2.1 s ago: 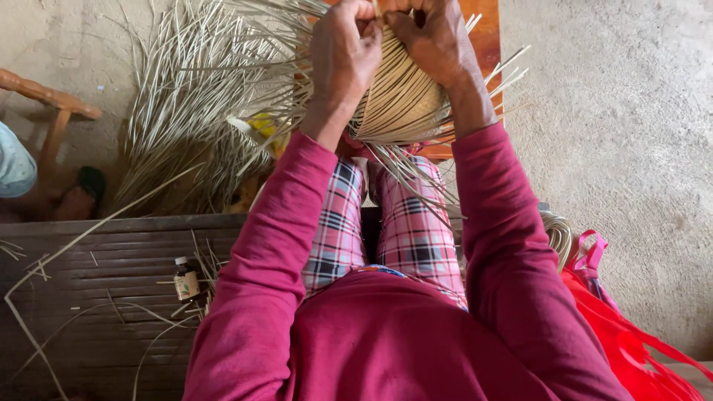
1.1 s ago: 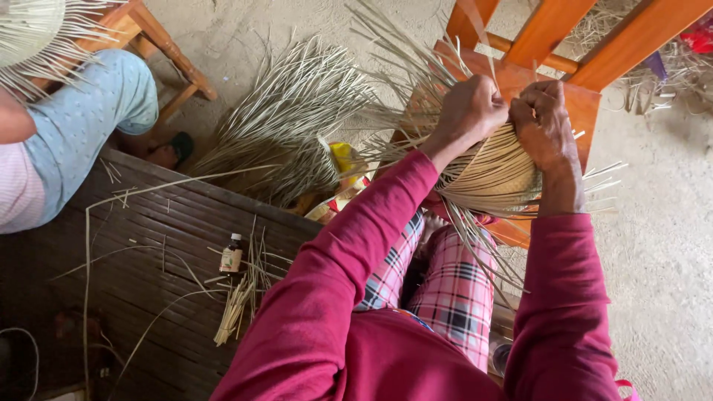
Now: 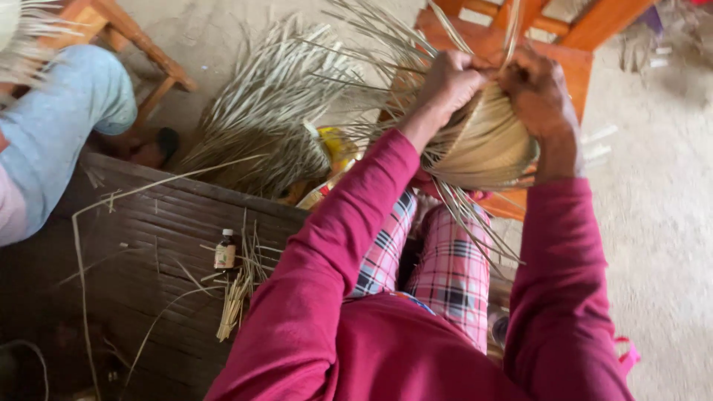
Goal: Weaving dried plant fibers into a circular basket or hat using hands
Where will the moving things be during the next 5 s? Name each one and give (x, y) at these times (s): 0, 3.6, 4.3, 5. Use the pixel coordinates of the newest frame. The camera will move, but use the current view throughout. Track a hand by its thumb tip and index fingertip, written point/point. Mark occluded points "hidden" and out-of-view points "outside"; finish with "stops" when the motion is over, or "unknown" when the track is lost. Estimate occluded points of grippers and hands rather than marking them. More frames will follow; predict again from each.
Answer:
left hand: (498, 76)/(493, 74) (434, 60)/(480, 63) (472, 147)/(480, 124) (466, 151)/(458, 138)
right hand: (503, 78)/(490, 65) (554, 104)/(509, 124) (526, 171)/(550, 142) (503, 169)/(491, 173)

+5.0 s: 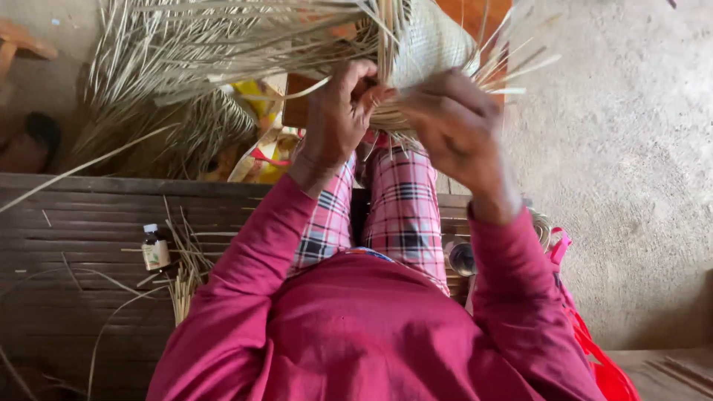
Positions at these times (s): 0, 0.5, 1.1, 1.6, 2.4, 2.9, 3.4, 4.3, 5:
partly woven straw basket: (414, 61) (418, 62) (419, 65) (429, 60) (422, 72) stops
left hand: (387, 90)/(375, 75) (379, 96)/(380, 95) (380, 99)/(383, 90) (380, 91)/(390, 85) (394, 80)/(386, 78) (386, 89)/(394, 76) (399, 74)/(388, 69) (399, 63)/(396, 67) (396, 68)/(396, 53)
right hand: (426, 111)/(414, 118) (388, 98)/(388, 93) (398, 73)/(409, 83) (400, 82)/(405, 87) (448, 58)/(462, 76) (415, 82)/(396, 65) (442, 56)/(448, 61) (458, 59)/(449, 59) (417, 47)/(415, 49)

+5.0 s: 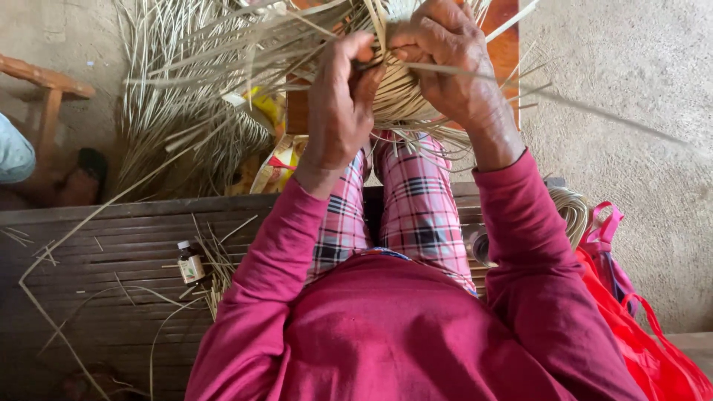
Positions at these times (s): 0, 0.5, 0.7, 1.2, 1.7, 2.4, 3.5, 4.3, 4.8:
left hand: (376, 65)/(375, 49) (382, 50)/(377, 40) (382, 48)/(382, 46) (389, 56)/(390, 52) (394, 54)/(384, 19) (386, 40)/(388, 39) (387, 31)/(389, 31) (390, 33)/(387, 25) (383, 33)/(383, 36)
right hand: (392, 40)/(391, 42) (414, 29)/(412, 23) (383, 48)/(391, 42) (397, 39)/(389, 31) (393, 37)/(397, 39) (407, 40)/(396, 37) (402, 18)/(421, 14) (402, 17)/(388, 15) (420, 13)/(428, 18)

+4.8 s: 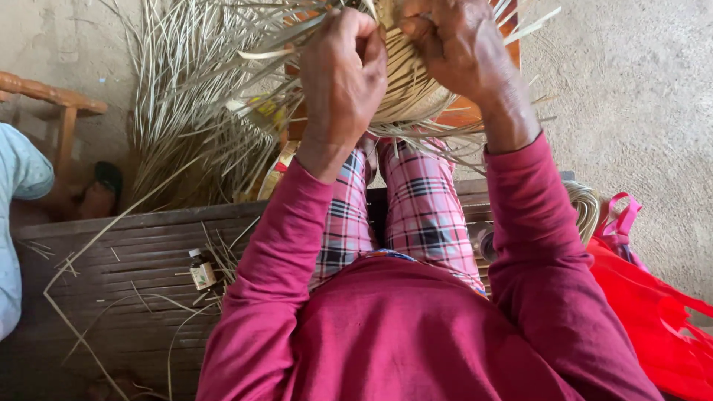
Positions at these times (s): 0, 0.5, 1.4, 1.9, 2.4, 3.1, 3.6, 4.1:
left hand: (373, 40)/(372, 44) (379, 31)/(376, 28) (381, 24)/(376, 10) (378, 33)/(375, 17) (375, 24)/(370, 12) (378, 12)/(379, 9) (388, 25)/(380, 29) (378, 12)/(366, 1)
right hand: (409, 17)/(417, 22) (384, 26)/(380, 34) (389, 11)/outside (394, 6)/(412, 20) outside/(397, 9) (395, 5)/(394, 17) outside/(422, 16) outside

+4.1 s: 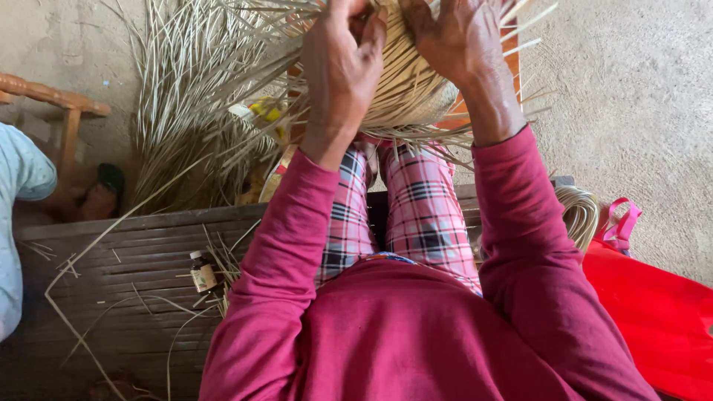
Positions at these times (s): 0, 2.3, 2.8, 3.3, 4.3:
partly woven straw basket: (405, 67) (403, 61) (402, 69) (399, 62) (373, 88)
left hand: (381, 18)/(369, 7) (378, 8)/(361, 14) (378, 10)/(356, 45) (364, 96)/(347, 49) (357, 132)/(343, 128)

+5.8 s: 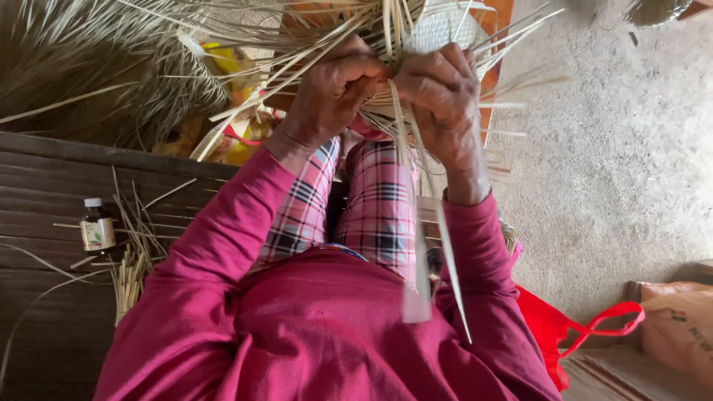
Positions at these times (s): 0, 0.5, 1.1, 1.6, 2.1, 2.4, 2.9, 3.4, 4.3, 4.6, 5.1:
partly woven straw basket: (421, 61) (424, 62) (428, 57) (428, 55) (432, 56) stops
left hand: (386, 77)/(386, 77) (387, 78)/(386, 78) (384, 69)/(391, 67) (396, 67)/(393, 66) (394, 60)/(397, 59) (398, 65)/(396, 58) (394, 52)/(394, 56) (397, 50)/(398, 51) (399, 47)/(402, 50) (407, 52)/(407, 46) (413, 31)/(412, 28)
right hand: (387, 83)/(389, 81) (412, 59)/(413, 69) (400, 65)/(399, 69) (418, 51)/(426, 60) (402, 57)/(406, 61) (408, 47)/(407, 39) (494, 45)/(495, 43) (429, 48)/(406, 33) (406, 47)/(415, 41) (425, 28)/(432, 40) (420, 31)/(425, 21)

